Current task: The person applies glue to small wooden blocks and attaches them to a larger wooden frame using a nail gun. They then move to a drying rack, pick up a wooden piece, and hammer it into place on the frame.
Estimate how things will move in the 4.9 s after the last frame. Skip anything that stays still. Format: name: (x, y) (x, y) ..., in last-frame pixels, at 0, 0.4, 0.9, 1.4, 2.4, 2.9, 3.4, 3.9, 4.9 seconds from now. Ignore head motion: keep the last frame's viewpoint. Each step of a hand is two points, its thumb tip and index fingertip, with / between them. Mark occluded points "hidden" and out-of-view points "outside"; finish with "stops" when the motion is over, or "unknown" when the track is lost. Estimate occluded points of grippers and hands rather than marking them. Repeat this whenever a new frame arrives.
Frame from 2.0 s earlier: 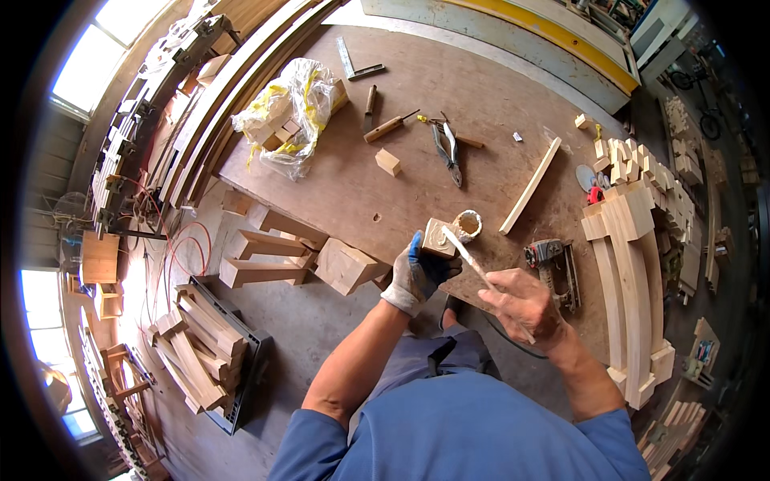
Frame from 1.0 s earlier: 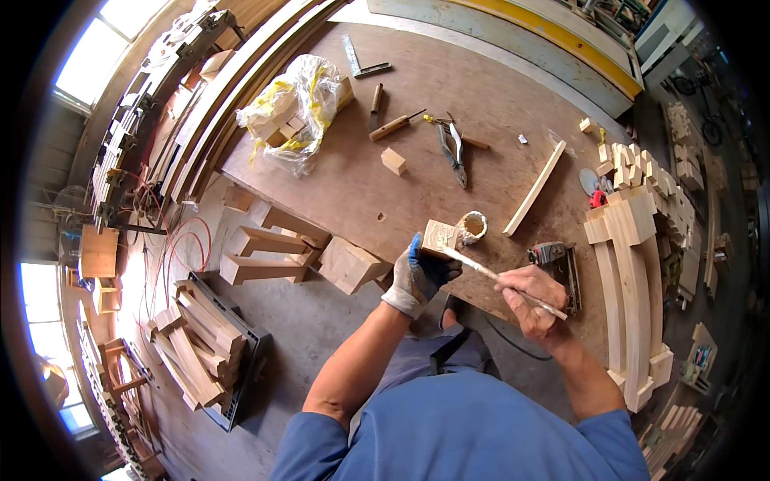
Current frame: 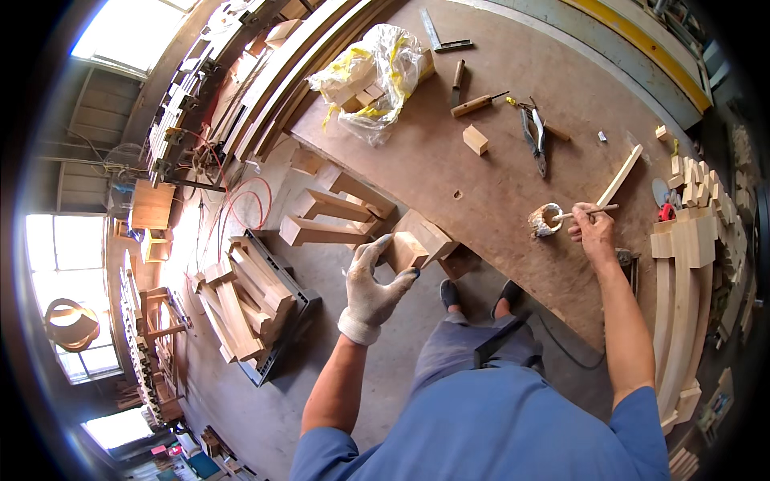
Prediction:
left hand: (415, 274)/(390, 238) (404, 270)/(405, 232) (397, 264)/(420, 235) (396, 263)/(422, 233) (396, 260)/(424, 232) (396, 260)/(424, 232) (404, 243)/(399, 217) (411, 242)/(402, 222) (412, 243)/(402, 223)
right hand: (574, 209)/(575, 209) (521, 279)/(527, 272) (540, 296)/(553, 262) stops

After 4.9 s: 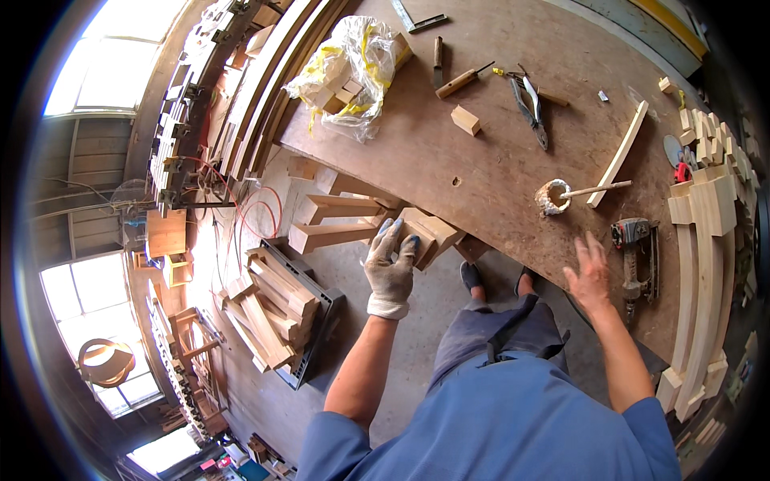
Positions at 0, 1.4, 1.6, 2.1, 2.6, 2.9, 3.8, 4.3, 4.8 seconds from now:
gray and red nail gun: (634, 253) (546, 274) (525, 280) (509, 283) (492, 278) (482, 273) (478, 270) (471, 284) (467, 284)
right hand: (570, 271)/(581, 240) (542, 300)/(545, 287) (523, 308)/(526, 294) (516, 309)/(505, 295) (498, 304)/(500, 291) (489, 300)/(490, 283) (483, 298)/(486, 278) (480, 310)/(483, 291) (475, 307)/(478, 288)

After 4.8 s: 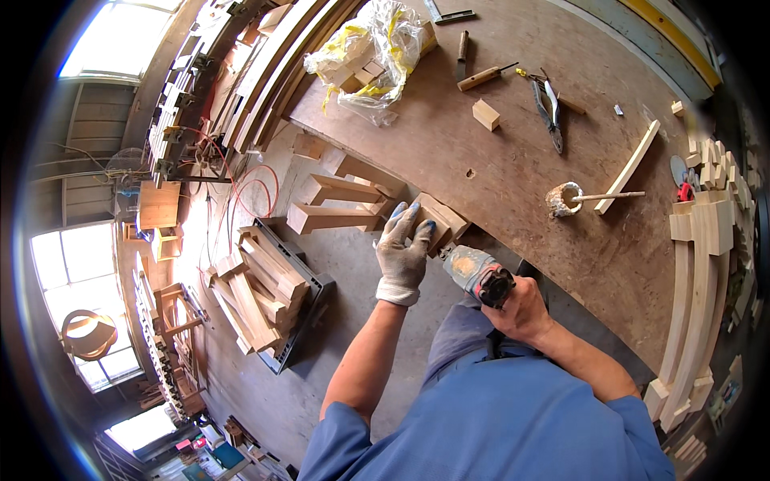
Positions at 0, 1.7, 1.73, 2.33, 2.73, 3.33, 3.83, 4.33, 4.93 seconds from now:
gray and red nail gun: (478, 275) (532, 280) (533, 280) (528, 278) (528, 271) (506, 260) (497, 249) (493, 249) (496, 266)
wooden frame with thick square post: (451, 220) (451, 220) (451, 220) (451, 220) (450, 236) stops
left hand: (427, 225)/(416, 206) (450, 246)/(412, 206) (451, 248)/(413, 206) (435, 260)/(414, 203) (422, 267)/(437, 213) (430, 242)/(408, 214) (433, 237)/(416, 208) stops
right hand: (484, 299)/(488, 281) (532, 304)/(540, 303) (532, 304)/(540, 303) (530, 302)/(535, 295) (530, 299)/(536, 294) (511, 293)/(519, 281) (506, 281)/(515, 272) (505, 281)/(509, 268) (507, 290)/(511, 279)

